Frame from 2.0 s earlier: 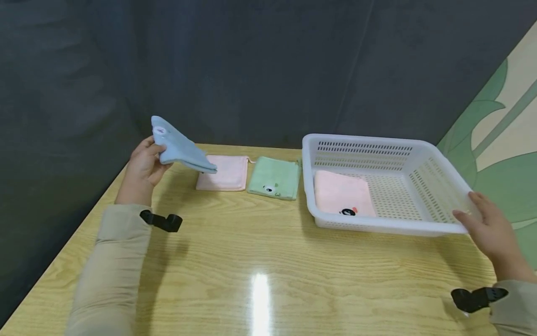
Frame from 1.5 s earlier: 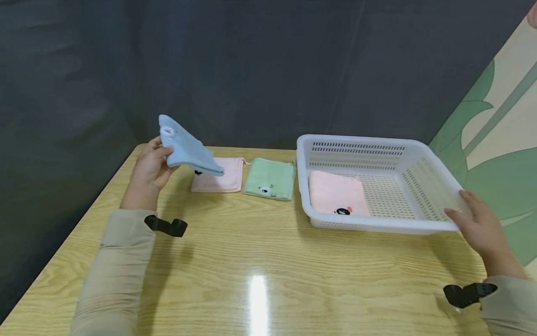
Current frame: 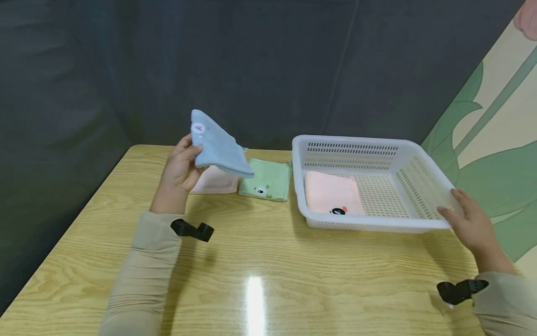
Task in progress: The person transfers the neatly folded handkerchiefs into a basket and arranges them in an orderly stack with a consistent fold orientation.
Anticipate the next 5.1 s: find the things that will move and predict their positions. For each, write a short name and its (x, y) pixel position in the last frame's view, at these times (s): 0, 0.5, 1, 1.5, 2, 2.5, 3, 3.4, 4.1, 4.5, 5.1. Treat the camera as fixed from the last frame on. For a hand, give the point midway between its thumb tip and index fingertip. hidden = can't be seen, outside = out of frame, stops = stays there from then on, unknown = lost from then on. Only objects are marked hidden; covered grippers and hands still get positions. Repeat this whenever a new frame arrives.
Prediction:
folded blue handkerchief: (218, 147) (230, 147) (241, 146) (256, 147) (270, 149) (287, 151) (305, 158) (319, 163) (335, 169) (343, 171) (347, 178)
left hand: (208, 138) (219, 136) (229, 136) (242, 137) (258, 138) (277, 139) (298, 144) (313, 148) (332, 155) (342, 157) (347, 162)

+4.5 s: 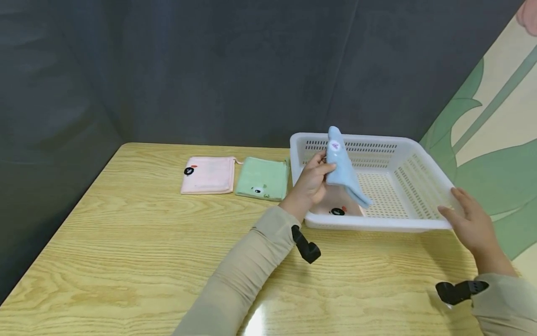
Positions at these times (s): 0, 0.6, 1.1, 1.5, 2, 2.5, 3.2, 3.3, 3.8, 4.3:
folded blue handkerchief: (343, 171) (347, 177) (343, 184) (339, 186) (337, 188) (332, 189) stops
left hand: (341, 156) (347, 161) (337, 170) (326, 176) (322, 182) (323, 181) (309, 182) (305, 182) (285, 179) (261, 180)

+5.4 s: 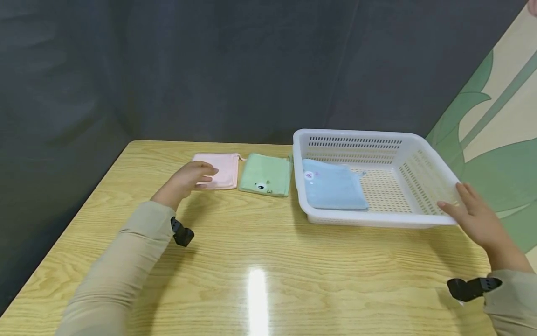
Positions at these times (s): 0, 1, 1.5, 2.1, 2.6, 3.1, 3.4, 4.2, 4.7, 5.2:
left hand: (221, 169) (198, 169) (199, 175) (196, 177) (195, 180) (200, 177) (202, 172) (201, 165) (202, 160) (204, 155)

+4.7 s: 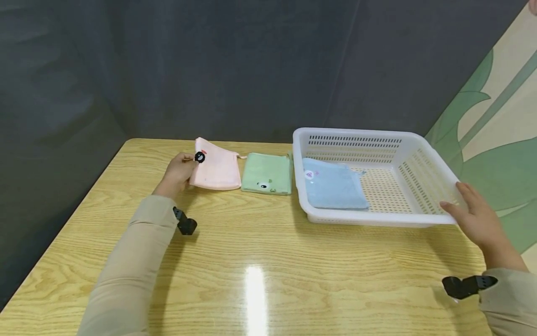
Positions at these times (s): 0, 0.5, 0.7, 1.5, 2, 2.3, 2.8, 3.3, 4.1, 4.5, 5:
pink handkerchief with black patch: (216, 166) (215, 163) (215, 162) (216, 156) (222, 148) (228, 146) (238, 145) (245, 146) (255, 143) (260, 141) (269, 139)
left hand: (202, 160) (204, 154) (206, 153) (206, 146) (210, 138) (215, 136) (225, 134) (231, 136) (241, 134) (244, 131) (254, 130)

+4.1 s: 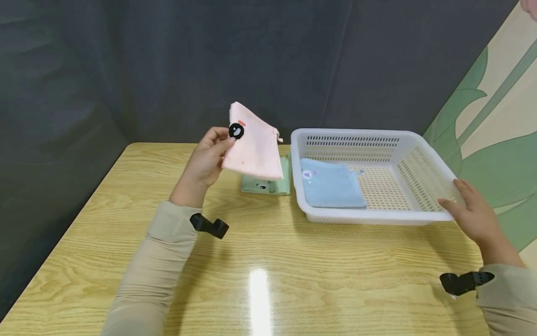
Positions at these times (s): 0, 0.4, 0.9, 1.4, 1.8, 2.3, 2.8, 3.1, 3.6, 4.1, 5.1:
pink handkerchief with black patch: (253, 145) (258, 143) (266, 140) (276, 146) (284, 150) (296, 153) (311, 157) (318, 160) (329, 162) (339, 168) (342, 182)
left hand: (239, 136) (242, 133) (251, 131) (261, 136) (271, 139) (284, 142) (299, 144) (307, 147) (320, 150) (332, 155) (336, 164)

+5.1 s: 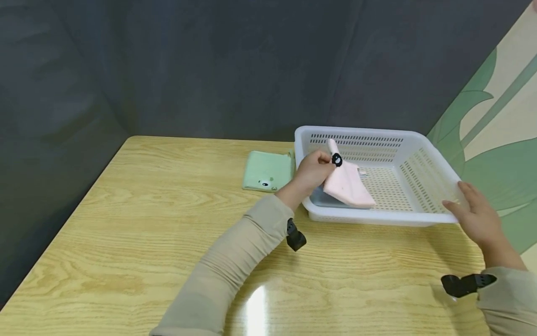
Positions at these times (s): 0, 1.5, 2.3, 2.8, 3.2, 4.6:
left hand: (340, 164) (304, 170) (274, 174) (259, 172) (257, 170) (254, 173)

